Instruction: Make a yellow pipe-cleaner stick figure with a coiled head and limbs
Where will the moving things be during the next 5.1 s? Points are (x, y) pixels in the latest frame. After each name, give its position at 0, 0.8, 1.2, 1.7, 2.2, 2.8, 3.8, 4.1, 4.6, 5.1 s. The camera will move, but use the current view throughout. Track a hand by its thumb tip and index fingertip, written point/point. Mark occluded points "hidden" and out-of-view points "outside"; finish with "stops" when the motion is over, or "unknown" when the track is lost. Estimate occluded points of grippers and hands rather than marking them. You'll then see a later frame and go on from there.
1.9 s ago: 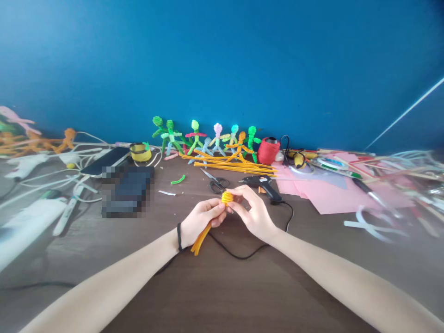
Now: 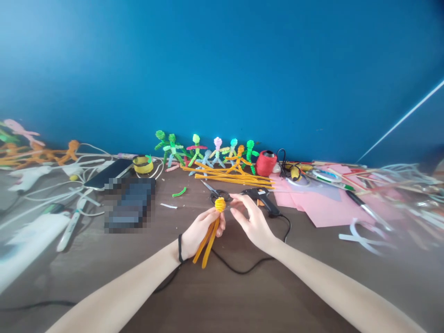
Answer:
yellow pipe-cleaner figure with coiled head: (215, 225) (211, 225) (211, 224) (208, 222) (209, 221) (211, 223) (218, 230) (218, 231) (221, 235) (218, 231)
single yellow pipe cleaner: hidden (239, 176) (257, 171) (259, 187) (255, 214) (252, 215) (262, 226) (263, 227) (264, 229) (264, 231)
left hand: (222, 212)/(223, 221) (219, 211)/(218, 220) (216, 208)/(211, 223) (212, 205)/(215, 213) (212, 208)/(211, 210) (213, 205)/(211, 214) (223, 213)/(221, 219) (226, 216)/(222, 222) (229, 220)/(226, 225) (226, 217)/(224, 221)
right hand: (234, 212)/(230, 197) (222, 176)/(220, 177) (229, 168)/(225, 166) (237, 180)/(234, 180) (242, 213)/(245, 221) (243, 214)/(246, 222) (227, 218)/(227, 222) (229, 223)/(225, 223) (233, 226)/(230, 226) (235, 226)/(231, 223)

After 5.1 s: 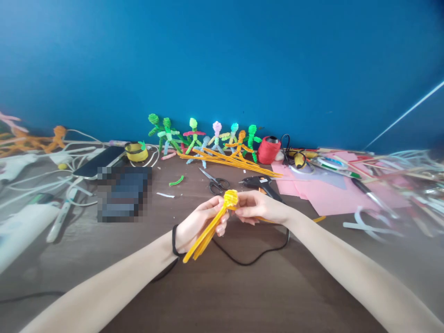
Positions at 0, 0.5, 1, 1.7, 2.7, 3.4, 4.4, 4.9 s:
yellow pipe-cleaner figure with coiled head: (216, 220) (225, 240) (227, 242) (219, 221) (217, 222) (223, 204) (219, 216) (220, 216)
single yellow pipe cleaner: (267, 220) (280, 217) (277, 217) (279, 208) (274, 213) (271, 212) (273, 215) (274, 217)
left hand: (226, 206)/(224, 209) (240, 222)/(233, 229) (240, 224)/(236, 228) (225, 203)/(222, 207) (228, 210)/(224, 214) (228, 203)/(227, 204) (227, 204)/(227, 212) (226, 203)/(228, 212)
right hand: (235, 215)/(231, 212) (238, 216)/(235, 218) (232, 216)/(234, 220) (230, 211)/(228, 216) (233, 210)/(232, 203) (231, 204)/(232, 200) stops

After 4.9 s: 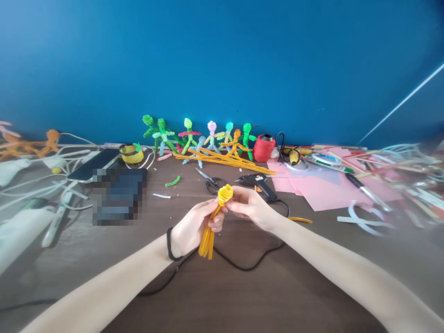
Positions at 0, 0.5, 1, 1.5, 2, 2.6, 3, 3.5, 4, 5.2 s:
yellow pipe-cleaner figure with coiled head: (214, 215) (216, 207) (215, 213) (213, 215) (221, 199) (217, 210) (214, 219) (214, 213) (214, 215) (221, 201)
left hand: (220, 202)/(223, 211) (221, 200)/(217, 204) (219, 202)/(212, 210) (219, 201)/(218, 211) (222, 201)/(218, 204) (222, 202)/(222, 208) (224, 206)/(221, 212) (218, 197)/(218, 204) stops

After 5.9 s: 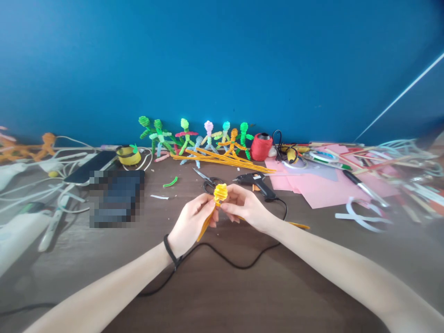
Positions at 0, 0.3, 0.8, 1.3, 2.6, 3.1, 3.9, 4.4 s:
yellow pipe-cleaner figure with coiled head: (214, 209) (210, 217) (212, 211) (216, 208) (211, 210) (209, 213) (212, 201) (213, 198)
single yellow pipe cleaner: (260, 217) (258, 220) (259, 222) (261, 218) (251, 222) (247, 218) (245, 214) (243, 216)
left hand: (219, 203)/(219, 211) (219, 206)/(219, 213) (217, 199)/(219, 206) (220, 206)/(221, 205) (212, 197)/(218, 200) (218, 200)/(217, 202) (221, 205)/(218, 198) (213, 202)/(214, 200)

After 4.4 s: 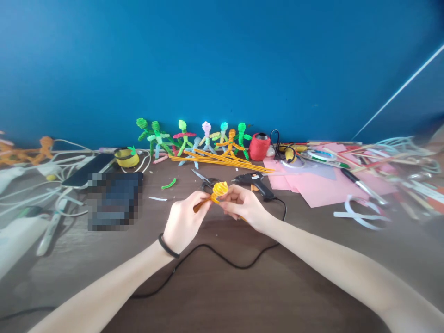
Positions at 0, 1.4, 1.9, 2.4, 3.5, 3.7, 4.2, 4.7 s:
yellow pipe-cleaner figure with coiled head: (211, 199) (208, 215) (209, 218) (207, 219) (208, 216) (208, 220) (209, 212) (207, 215)
single yellow pipe cleaner: (241, 216) (242, 217) (220, 206) (219, 207) (218, 208) (218, 209) (216, 205) (215, 210)
left hand: (210, 203)/(212, 201) (218, 202)/(217, 205) (215, 201)/(217, 203) (215, 203)/(221, 204) (214, 202)/(217, 203) (215, 203)/(218, 206) (211, 197)/(216, 199) (217, 204)/(216, 204)
right hand: (220, 206)/(224, 201) (218, 211)/(218, 198) (219, 208)/(220, 199) (218, 208)/(219, 202) (218, 210)/(220, 202) (218, 211)/(222, 206) (218, 207)/(225, 205) (216, 213)/(222, 210)

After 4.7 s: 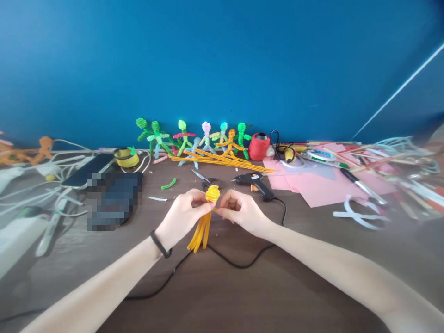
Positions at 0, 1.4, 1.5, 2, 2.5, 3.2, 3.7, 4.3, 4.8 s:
yellow pipe-cleaner figure with coiled head: (206, 216) (209, 213) (209, 213) (209, 215) (206, 223) (207, 213) (207, 217) (207, 202) (214, 197)
single yellow pipe cleaner: (214, 210) (216, 204) (216, 204) (216, 205) (219, 206) (216, 204) (217, 201) (216, 199) (217, 203)
left hand: (216, 205)/(215, 204) (215, 199)/(215, 202) (217, 200)/(214, 203) (215, 199)/(216, 203) (214, 206)/(217, 210) (216, 199)/(215, 201) (215, 203)/(219, 206) (214, 201)/(217, 195) (213, 199)/(213, 202)
right hand: (215, 213)/(222, 210) (218, 208)/(220, 209) (219, 208)/(221, 210) (218, 208)/(220, 209) (218, 208)/(221, 207) (219, 205)/(224, 208) (218, 205)/(221, 206) (220, 202)/(220, 202) (219, 208)/(215, 203)

